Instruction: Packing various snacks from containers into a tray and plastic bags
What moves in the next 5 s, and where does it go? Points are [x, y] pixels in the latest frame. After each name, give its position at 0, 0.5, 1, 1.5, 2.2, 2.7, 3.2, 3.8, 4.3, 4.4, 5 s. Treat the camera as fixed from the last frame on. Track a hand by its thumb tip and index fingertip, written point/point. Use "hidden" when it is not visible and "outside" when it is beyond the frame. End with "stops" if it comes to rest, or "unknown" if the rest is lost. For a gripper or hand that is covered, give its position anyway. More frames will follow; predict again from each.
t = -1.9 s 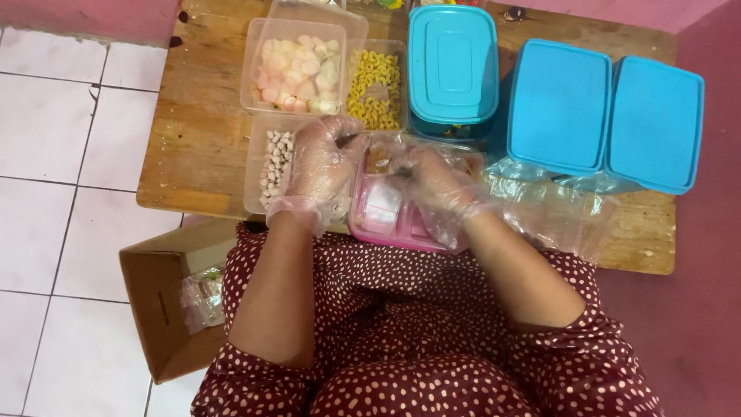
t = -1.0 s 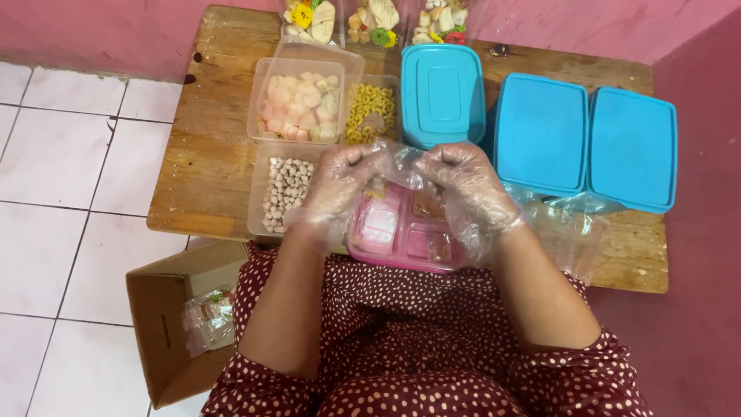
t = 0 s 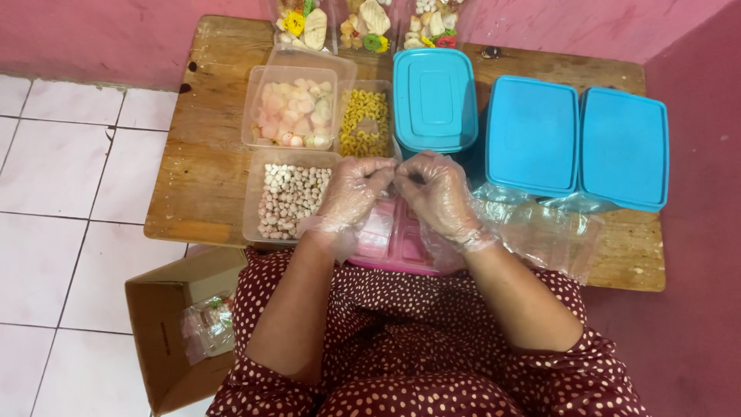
small clear plastic bag: [395, 171] [394, 170] [392, 173] [393, 177] [395, 176] [380, 182] [335, 172] [273, 161] [286, 169] stops
left hand: [402, 170]/[407, 162] [399, 171]/[402, 157] [402, 174]/[397, 168] [397, 176]/[401, 177] [404, 201]/[403, 149] [386, 193]/[385, 178] [348, 175]/[343, 165] [277, 151]/[267, 151] [285, 181]/[284, 176] [290, 183]/[290, 173] [302, 183]/[302, 170]
right hand: [391, 181]/[394, 175] [390, 182]/[394, 166] [391, 178]/[387, 175] [400, 173]/[395, 173] [404, 175]/[409, 169] [379, 190]/[378, 185] [332, 175]/[327, 167] [298, 217]/[302, 191] [306, 162]/[300, 154] [302, 162]/[296, 152] [292, 163]/[283, 162]

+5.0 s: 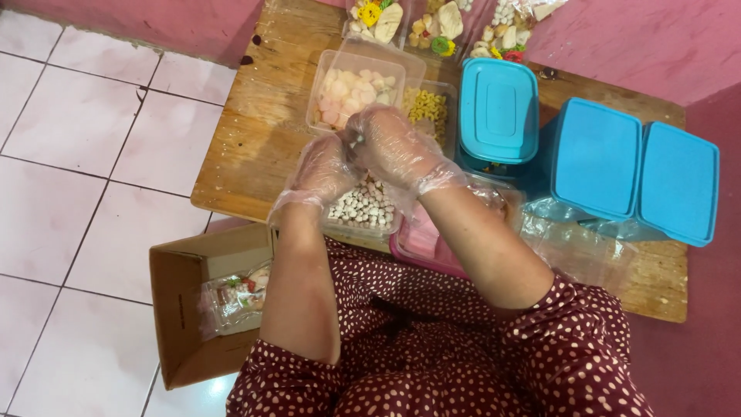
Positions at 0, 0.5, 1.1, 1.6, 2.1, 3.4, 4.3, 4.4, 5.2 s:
left hand: [363, 171]/[361, 159] [361, 173]/[361, 149] [368, 164]/[369, 148] [350, 150]/[350, 142] [348, 142]/[343, 140] [363, 167]/[363, 149] [350, 160]/[353, 147] [354, 159]/[360, 148] [358, 167]/[359, 154]
right hand: [356, 150]/[347, 148] [354, 146]/[335, 146] [352, 149]/[345, 153] [360, 157]/[361, 157] [344, 200]/[343, 202] [352, 148]/[354, 143] [359, 154]/[360, 136] [352, 150]/[354, 127] [354, 160]/[344, 158]

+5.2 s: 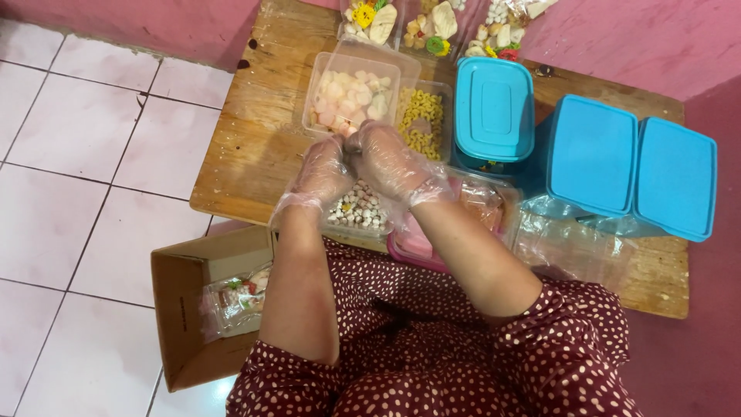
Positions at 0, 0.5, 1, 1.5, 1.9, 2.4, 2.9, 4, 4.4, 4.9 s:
small clear plastic bag: [347, 154] [350, 156] [348, 159] [347, 167] [345, 169] [349, 166] [352, 163] [359, 152] [342, 145] [345, 148]
left hand: [354, 167]/[354, 154] [358, 170]/[364, 160] [358, 169]/[363, 149] [363, 151]/[351, 134] [345, 186]/[350, 161] [359, 185]/[356, 153] [360, 158]/[360, 147] [361, 151]/[360, 139] [353, 146]/[342, 137] [354, 152]/[346, 146]
right hand: [350, 160]/[340, 158] [353, 155]/[343, 152] [351, 168]/[335, 173] [359, 175]/[351, 166] [351, 177]/[343, 162] [357, 178]/[358, 166] [354, 167]/[353, 157] [361, 143]/[357, 136] [351, 197]/[350, 206] [347, 199]/[348, 193]

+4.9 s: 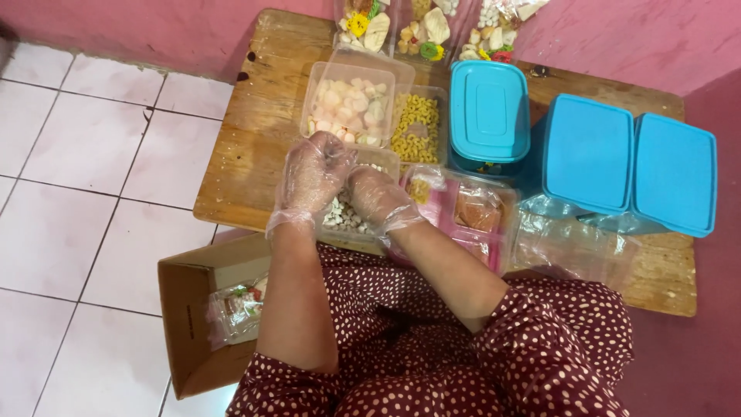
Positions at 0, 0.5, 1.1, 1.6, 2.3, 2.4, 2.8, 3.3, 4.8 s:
small clear plastic bag: [342, 156] [349, 170] [348, 169] [350, 170] [351, 170] [352, 171] [349, 171] [331, 156] [460, 195]
left hand: [350, 160]/[343, 154] [352, 177]/[354, 170] [363, 193]/[363, 177] [357, 188]/[361, 172] [371, 192]/[364, 163] [361, 193]/[356, 166] [365, 185]/[349, 139] [349, 172]/[340, 140] [464, 207]/[467, 177]
right hand: [345, 206]/[347, 200] [367, 166]/[361, 154] [344, 164]/[345, 157] [348, 167]/[344, 168] [338, 183]/[340, 175] [341, 183]/[340, 176] [350, 164]/[354, 156] [357, 195]/[350, 168] [478, 180]/[474, 169]

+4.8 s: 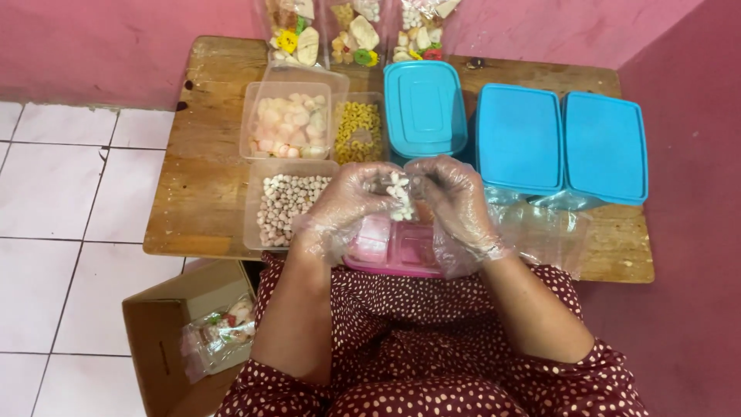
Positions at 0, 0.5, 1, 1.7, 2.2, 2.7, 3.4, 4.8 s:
small clear plastic bag: [399, 196] [410, 199] [409, 211] [406, 206] [409, 200] [407, 213] [405, 204] [411, 202]
left hand: [405, 207]/[405, 177] [429, 211]/[424, 193] [424, 214]/[424, 195] [409, 180]/[413, 182] [419, 192]/[425, 179] [416, 186]/[424, 180] [420, 189]/[419, 181] [415, 181]/[413, 183]
right hand: [415, 179]/[408, 169] [415, 188]/[412, 175] [411, 197]/[405, 188] [410, 196]/[411, 192] [412, 190]/[414, 182] [418, 194]/[418, 191] [413, 196]/[417, 189] [421, 189]/[417, 192]

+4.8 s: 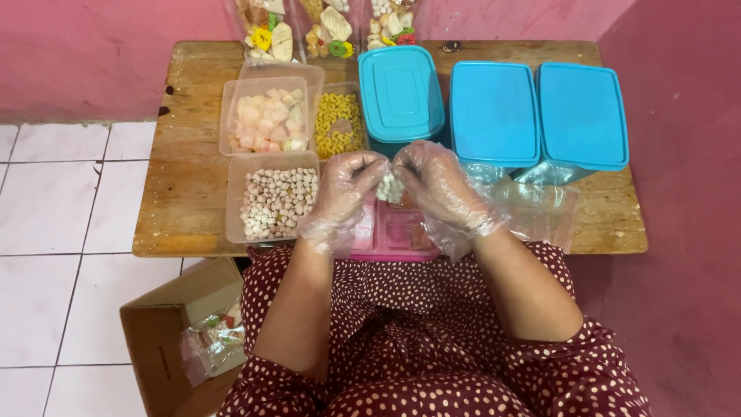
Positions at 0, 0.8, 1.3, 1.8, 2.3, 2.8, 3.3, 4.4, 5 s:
left hand: [392, 163]/[390, 165] [404, 190]/[395, 185] [402, 173]/[392, 150] [393, 171]/[392, 166] [391, 178]/[391, 178] [389, 173]/[390, 174] [373, 162]/[375, 167] [379, 167]/[377, 168] [377, 167]/[375, 173]
right hand: [400, 171]/[396, 174] [395, 169]/[394, 173] [400, 168]/[400, 169] [401, 172]/[401, 177] [399, 173]/[398, 176] [398, 177]/[398, 180] [387, 160]/[388, 165] [385, 163]/[384, 166] [381, 174]/[378, 177]

